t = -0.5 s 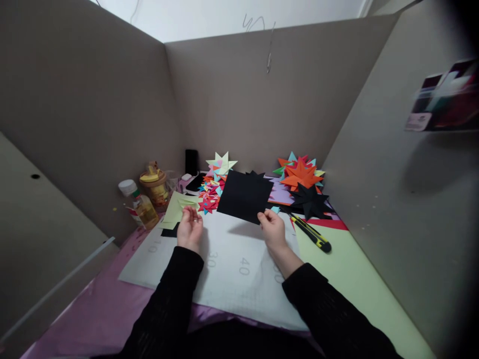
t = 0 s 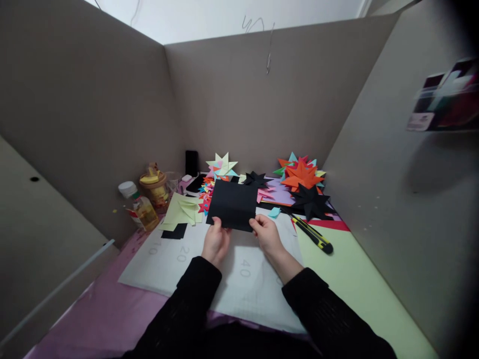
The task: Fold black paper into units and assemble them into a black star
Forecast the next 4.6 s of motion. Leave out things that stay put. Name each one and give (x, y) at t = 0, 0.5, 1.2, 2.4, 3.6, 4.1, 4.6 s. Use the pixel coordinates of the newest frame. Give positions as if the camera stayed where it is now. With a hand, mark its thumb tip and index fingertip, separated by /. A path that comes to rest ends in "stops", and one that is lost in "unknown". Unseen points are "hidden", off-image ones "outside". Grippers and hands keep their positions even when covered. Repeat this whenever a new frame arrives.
black paper sheet: (233, 205) (236, 208) (230, 213) (215, 201) (230, 212) (229, 216) (229, 218)
yellow and black utility knife: (314, 235) (314, 235) (314, 235) (314, 235) (313, 224) (269, 221) (276, 236)
left hand: (219, 213)/(227, 211) (204, 207)/(218, 205) (222, 220)/(222, 213) (206, 206)/(208, 204) (221, 231)/(227, 220) (235, 240)/(240, 216) (235, 233)/(243, 222)
right hand: (248, 220)/(254, 228) (257, 217)/(264, 223) (251, 221)/(257, 227) (266, 207)/(266, 217) (309, 228)/(311, 221) (269, 225)/(263, 217) (275, 237)/(263, 229)

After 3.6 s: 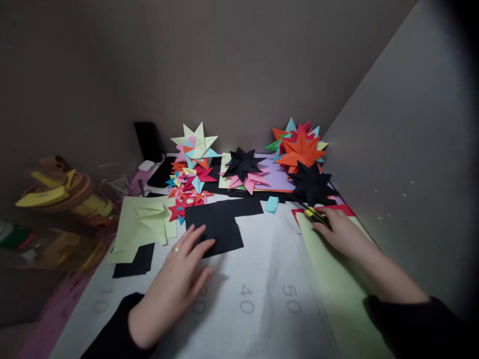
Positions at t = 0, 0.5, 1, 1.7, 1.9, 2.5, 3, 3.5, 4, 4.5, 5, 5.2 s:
yellow and black utility knife: (318, 216) (267, 223) (278, 242) (282, 244) (280, 243) (280, 247) (274, 251) (274, 257) (269, 264) (260, 269) (218, 294) (275, 262)
left hand: (205, 265)/(213, 242) (227, 261)/(230, 226) (225, 248)/(235, 230) (225, 247)/(234, 229) (224, 247)/(234, 229) (225, 247)/(233, 229) (221, 241)/(233, 230) (219, 239)/(232, 229) stops
right hand: (315, 223)/(315, 212) (268, 228)/(259, 218) (277, 246)/(260, 235) (278, 250)/(259, 237) (276, 251)/(258, 237) (274, 253)/(257, 240) (273, 255)/(255, 243) (270, 258)/(253, 245) (266, 265)/(251, 248) (256, 269)/(242, 252) (225, 300)/(207, 281) (275, 268)/(257, 248)

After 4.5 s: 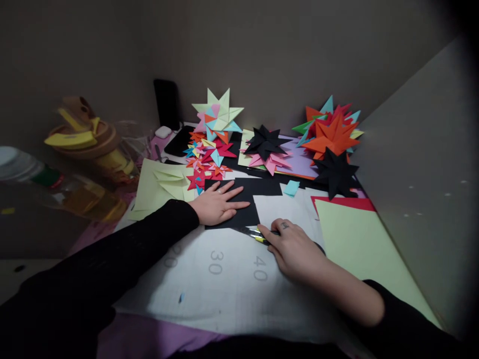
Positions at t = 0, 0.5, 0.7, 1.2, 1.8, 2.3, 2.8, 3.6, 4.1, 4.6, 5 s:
black paper sheet: (231, 204) (231, 203) (231, 202) (233, 207) (259, 244) (253, 243) (252, 204) (249, 235) (250, 212) (237, 185) (248, 191)
yellow and black utility knife: (277, 242) (236, 258) (295, 237) (325, 220) (345, 231) (345, 231) (345, 231) (345, 231) (345, 231) (337, 226) (351, 216)
black paper strip: hidden hidden hidden (241, 225) (173, 230) (137, 175) (136, 186) stops
black paper square: hidden hidden hidden hidden hidden hidden hidden (158, 159) (184, 163) stops
left hand: (235, 212)/(248, 204) (234, 212)/(247, 204) (236, 214)/(246, 203) (233, 234)/(232, 226) (163, 234)/(164, 213) (130, 188)/(127, 167) (234, 210)/(222, 194) (144, 167)/(136, 163) (233, 201)/(228, 192) (220, 189)/(211, 184) (230, 204)/(225, 193)
right hand: (271, 243)/(257, 226) (241, 265)/(223, 246) (293, 243)/(276, 224) (311, 217)/(299, 201) (269, 236)/(268, 219) (274, 218)/(270, 212) (280, 199)/(280, 196) (271, 211)/(263, 206) (286, 200)/(281, 194) (321, 220)/(317, 215) (289, 210)/(275, 197)

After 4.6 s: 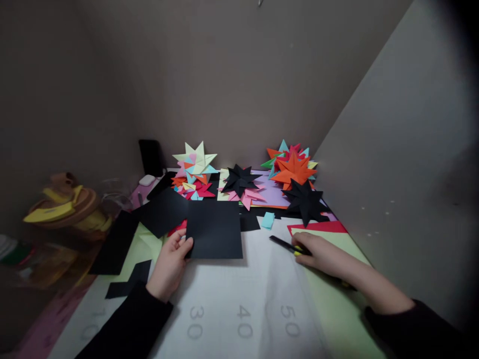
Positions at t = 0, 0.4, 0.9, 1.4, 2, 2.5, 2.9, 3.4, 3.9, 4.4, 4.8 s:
black paper sheet: (214, 229) (224, 235) (219, 242) (236, 238) (229, 248) stops
yellow and black utility knife: (313, 259) (325, 247) stops
left hand: (197, 237)/(190, 231) (206, 252)/(203, 240) (210, 256)/(212, 245) (215, 258)/(212, 241) (211, 248)/(203, 241) (209, 248)/(211, 246) (208, 249)/(211, 257) (207, 249)/(204, 263) (205, 248)/(206, 258) stops
right hand: (300, 254)/(296, 248) (265, 249)/(249, 238) (249, 249)/(255, 253) (257, 234)/(264, 242) (252, 241)/(260, 248) (253, 240)/(261, 247) (254, 241)/(261, 248) (254, 242)/(262, 248) (255, 239)/(261, 243) (255, 240)/(265, 239) (255, 239)/(264, 239)

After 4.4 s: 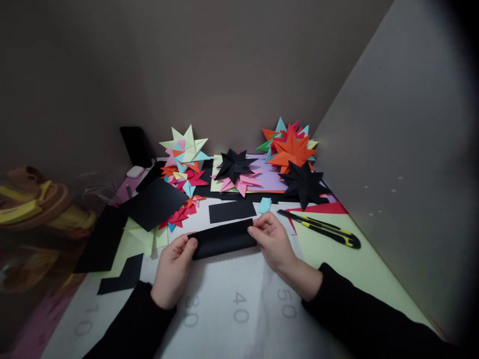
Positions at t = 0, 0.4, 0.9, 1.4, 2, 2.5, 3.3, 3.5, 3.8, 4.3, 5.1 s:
black paper sheet: (222, 239) (223, 240) (221, 244) (223, 247) stops
left hand: (196, 239)/(196, 250) (197, 239)/(197, 250) (196, 238)/(187, 253) (197, 243)/(188, 253) (198, 247)/(192, 252) (197, 247)/(192, 252) (198, 255)/(221, 245) (203, 254)/(223, 243) (207, 252)/(224, 244) (207, 254)/(224, 241) (194, 274)/(224, 241)
right hand: (249, 228)/(259, 227) (249, 228)/(259, 226) (246, 234)/(258, 231) (246, 234)/(258, 230) (248, 242)/(246, 237) (246, 242)/(236, 245) (242, 246)/(227, 247) (233, 265)/(221, 261) (217, 276)/(206, 269) (244, 270)/(231, 263) (237, 275)/(224, 265)

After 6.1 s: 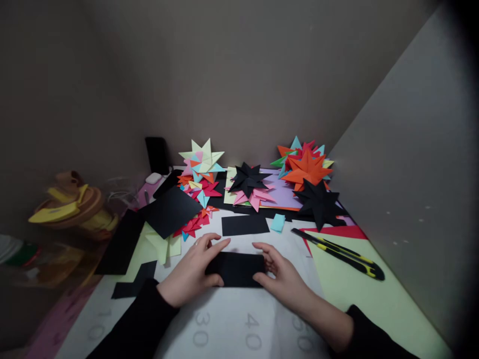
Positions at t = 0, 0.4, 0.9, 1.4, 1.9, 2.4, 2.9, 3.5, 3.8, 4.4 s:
black paper sheet: (236, 269) (240, 277) (244, 287) (246, 269) (232, 244) (233, 250) (230, 248) stops
left hand: (222, 278)/(230, 241) (224, 267)/(229, 262) (233, 286)/(241, 283) (235, 284)/(242, 264) (215, 248)/(214, 233) (219, 274)/(234, 270) (223, 281)/(235, 285) (221, 278)/(239, 267) (225, 280)/(239, 273) unknown
right hand: (259, 273)/(253, 250) (273, 259)/(269, 257) (278, 260)/(276, 262) (280, 260)/(282, 264) (256, 266)/(241, 262) (261, 266)/(240, 272) (247, 257)/(246, 265) (242, 247)/(243, 253) stops

